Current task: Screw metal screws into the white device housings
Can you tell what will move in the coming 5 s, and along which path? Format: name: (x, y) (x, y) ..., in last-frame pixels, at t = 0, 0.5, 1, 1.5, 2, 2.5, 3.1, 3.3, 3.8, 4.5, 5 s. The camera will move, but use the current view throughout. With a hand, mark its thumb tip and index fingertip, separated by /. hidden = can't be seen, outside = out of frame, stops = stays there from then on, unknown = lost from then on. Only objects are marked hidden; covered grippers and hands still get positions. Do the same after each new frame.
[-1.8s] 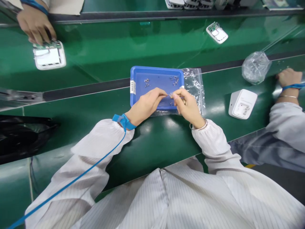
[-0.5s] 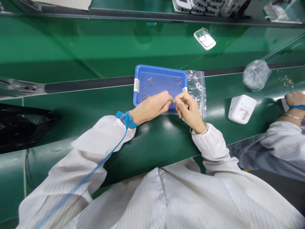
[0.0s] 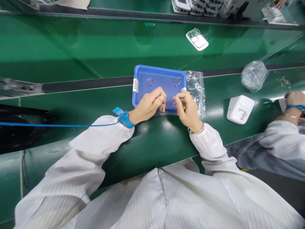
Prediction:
white device housing: (241, 110) (241, 110) (241, 110) (241, 110) (237, 113) (165, 136) (162, 137) stops
left hand: (165, 96)/(163, 103) (167, 97)/(166, 102) (170, 128)/(169, 125) (174, 140)/(171, 138) (166, 145)/(165, 145) (159, 139)/(159, 139) (155, 135)/(155, 133) (155, 134)/(155, 132) (155, 135)/(158, 129) (155, 136)/(158, 134) (156, 134)/(156, 132)
right hand: (176, 99)/(174, 101) (172, 101)/(168, 93) (175, 130)/(173, 128) (173, 137)/(170, 135) (223, 122)/(225, 118) (162, 156)/(150, 145) (155, 158)/(147, 147) stops

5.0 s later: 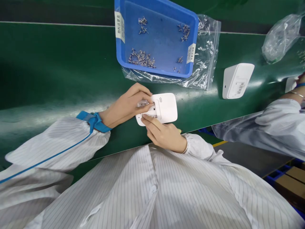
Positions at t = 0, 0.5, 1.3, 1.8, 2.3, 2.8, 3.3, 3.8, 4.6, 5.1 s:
white device housing: (159, 109) (159, 109) (159, 109) (159, 109) (156, 111) (151, 113) (151, 113) (150, 113) (153, 111) (166, 112)
yellow-handled screwdriver: (180, 131) (180, 131) (180, 131) (180, 131) (173, 116) (163, 96) (164, 95) (163, 97) (164, 111) hidden
left hand: (152, 106)/(152, 103) (152, 105)/(153, 103) (152, 107)/(150, 105) (153, 104)/(153, 99) (154, 104)/(158, 95) (155, 106)/(161, 94) (153, 104)/(162, 94) (153, 104)/(162, 96) (154, 105)/(163, 93) (167, 127)/(175, 96)
right hand: (150, 132)/(141, 119) (150, 132)/(141, 120) (150, 132)/(141, 120) (150, 132)/(141, 120) (171, 120)/(162, 127) (189, 47)/(173, 84) (182, 42)/(173, 77) (172, 56)/(164, 83) (145, 153)/(155, 140) (180, 63)/(184, 66)

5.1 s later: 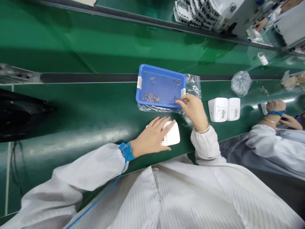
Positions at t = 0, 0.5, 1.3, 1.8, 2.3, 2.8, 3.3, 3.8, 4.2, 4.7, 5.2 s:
white device housing: (169, 134) (137, 103) (74, 43) (74, 43) hidden hidden hidden hidden hidden hidden hidden
white device housing: (219, 109) (219, 109) (219, 109) (219, 109) (219, 109) (195, 124) (169, 134) stops
right hand: (177, 100)/(179, 102) (173, 101)/(172, 102) (164, 110)/(164, 111) (165, 119)/(164, 114) (176, 130)/(175, 126) (183, 134)/(183, 124) (162, 153)/(155, 143) stops

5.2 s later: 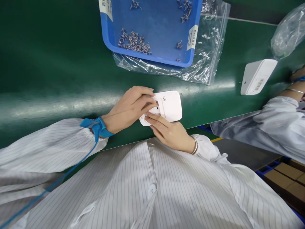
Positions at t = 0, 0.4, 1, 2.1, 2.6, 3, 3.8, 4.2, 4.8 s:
white device housing: (163, 107) (164, 107) (153, 110) (134, 114) (136, 112) (140, 107) (178, 117) hidden hidden
yellow-handled screwdriver: hidden hidden (196, 120) (165, 95) (163, 95) (161, 110) (170, 123) (175, 132) (175, 132)
left hand: (153, 106)/(156, 103) (154, 105)/(156, 101) (157, 104)/(163, 91) (156, 104)/(167, 91) (156, 104)/(167, 95) (154, 104)/(165, 91) (174, 128)/(186, 102) unknown
right hand: (155, 128)/(145, 118) (156, 129)/(145, 118) (169, 122)/(160, 121) (185, 36)/(149, 68) (188, 29)/(172, 75) (160, 154)/(168, 141) (196, 87)/(193, 103) (176, 89)/(176, 95) (168, 84)/(169, 90)

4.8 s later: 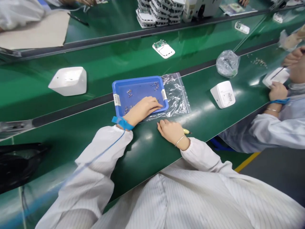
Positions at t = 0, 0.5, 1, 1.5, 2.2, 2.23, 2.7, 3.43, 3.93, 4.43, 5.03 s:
white device housing: (223, 94) (223, 94) (187, 122) (151, 143) (151, 143) (151, 143) (151, 142) (151, 143) (151, 142) (150, 144) (147, 148)
yellow-handled screwdriver: (186, 132) (186, 132) (186, 132) (186, 132) (186, 132) (186, 132) (186, 132) (186, 132) (186, 132) (165, 134) (147, 136)
left hand: (161, 109)/(163, 108) (150, 110)/(153, 107) (151, 136)/(152, 138) (145, 141)/(145, 137) (146, 142)/(146, 141) (145, 142)/(145, 141) (144, 141)/(145, 141) (144, 141)/(145, 140) (146, 138)/(148, 129) (150, 142)/(152, 128) (149, 141)/(153, 129)
right hand: (158, 123)/(163, 126) (191, 108)/(190, 109) (177, 136)/(174, 129) (143, 166)/(138, 150) (144, 164)/(138, 150) (144, 164)/(138, 150) (145, 165)/(138, 150) stops

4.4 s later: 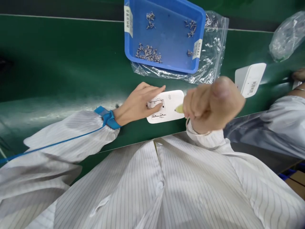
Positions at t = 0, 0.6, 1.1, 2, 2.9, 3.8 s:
white device housing: (165, 106) (161, 110) (160, 109) (167, 108) hidden hidden
yellow-handled screwdriver: (177, 115) (165, 95) (166, 94) (178, 113) (204, 112) (204, 112)

